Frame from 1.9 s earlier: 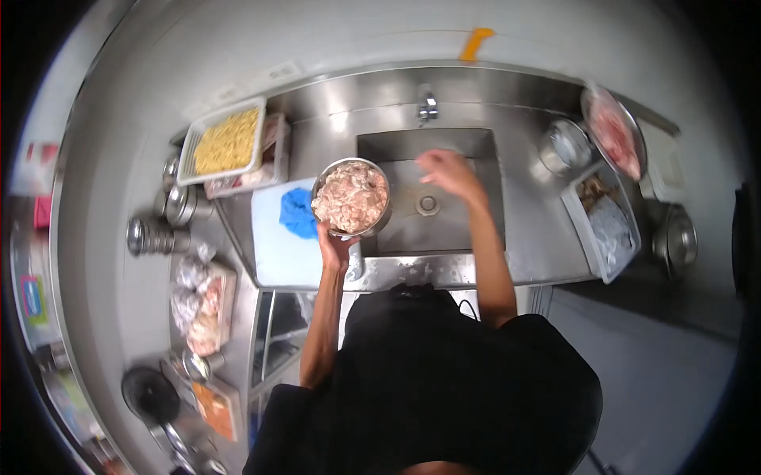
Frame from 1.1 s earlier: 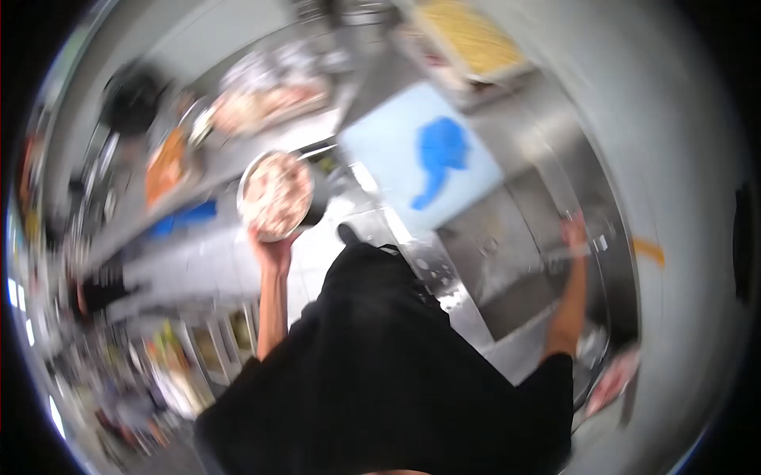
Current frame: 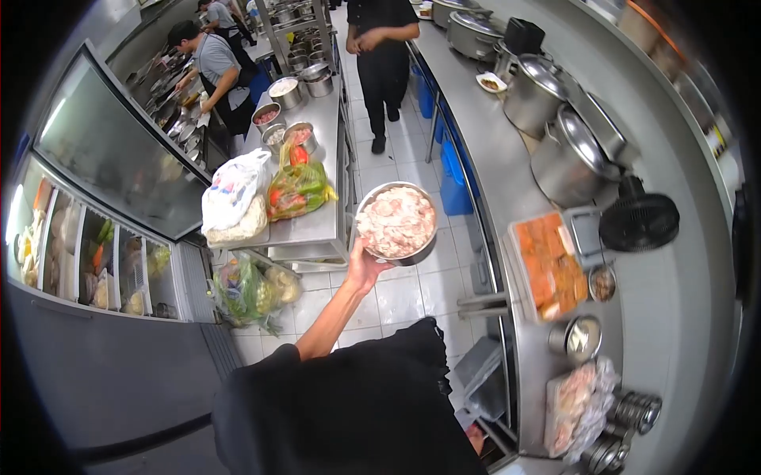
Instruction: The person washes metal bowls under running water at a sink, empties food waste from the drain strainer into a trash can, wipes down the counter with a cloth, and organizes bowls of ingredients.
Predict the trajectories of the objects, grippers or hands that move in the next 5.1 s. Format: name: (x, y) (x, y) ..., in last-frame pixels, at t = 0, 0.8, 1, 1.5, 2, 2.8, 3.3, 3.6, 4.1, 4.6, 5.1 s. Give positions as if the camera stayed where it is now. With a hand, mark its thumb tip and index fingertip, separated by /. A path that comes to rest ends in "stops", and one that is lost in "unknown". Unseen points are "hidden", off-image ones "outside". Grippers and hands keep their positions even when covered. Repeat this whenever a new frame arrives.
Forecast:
steel pot of pale chopped meat: (396, 223) (344, 219) (356, 229) hidden hidden hidden hidden hidden hidden outside outside
left hand: (366, 238)/(379, 228) (348, 306)/(352, 277) (365, 321)/(365, 293) (393, 219)/(396, 207) (437, 410)/(434, 404) unknown
right hand: (471, 426)/(466, 426) (488, 466)/(483, 467) (496, 474)/(491, 474) (454, 467)/(449, 466) outside unknown

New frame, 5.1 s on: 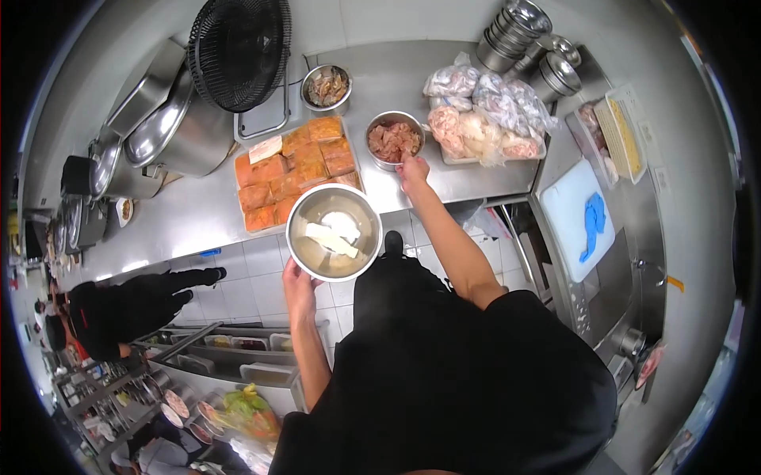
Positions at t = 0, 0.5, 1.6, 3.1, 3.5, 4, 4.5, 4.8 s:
steel bowl with white slices: (334, 232) (401, 144) (546, 203) stops
steel pot of red meat: (395, 140) (502, 264) (637, 299) (654, 292) stops
left hand: (311, 261)/(309, 249) (376, 167)/(376, 160) (635, 295)/(632, 282) (646, 308)/(660, 302) (646, 309)/(668, 301) (645, 305)/(667, 291) stops
right hand: (401, 153)/(407, 158) (507, 282)/(511, 283) (642, 316)/(646, 317) (649, 284)/(650, 272) (649, 287)/(651, 280) (649, 284)/(650, 275) (654, 281)/(655, 273) (655, 281)/(655, 273)

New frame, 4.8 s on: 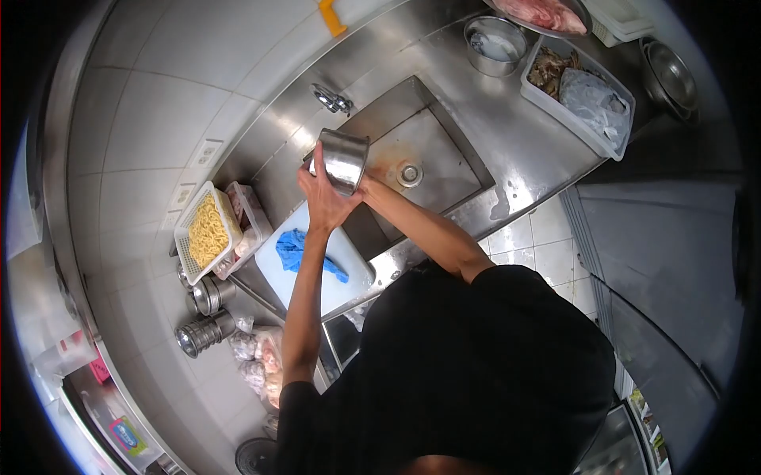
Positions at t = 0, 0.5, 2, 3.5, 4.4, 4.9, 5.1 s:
steel pot of red meat: (340, 160) (334, 162) (328, 178) (349, 147) (298, 243) (296, 267) (292, 283)
left hand: (358, 192)/(317, 145) (358, 188)/(307, 153) (318, 207)/(291, 187) (378, 153)/(338, 118) (294, 271)/(293, 252) (293, 294)/(294, 274) (291, 310)/(289, 292)
right hand: (327, 162)/(317, 160) (322, 163)/(314, 160) (326, 201)/(305, 175) (328, 179)/(326, 157) (351, 130)/(350, 131) (362, 115)/(357, 120) (340, 126)/(335, 128)

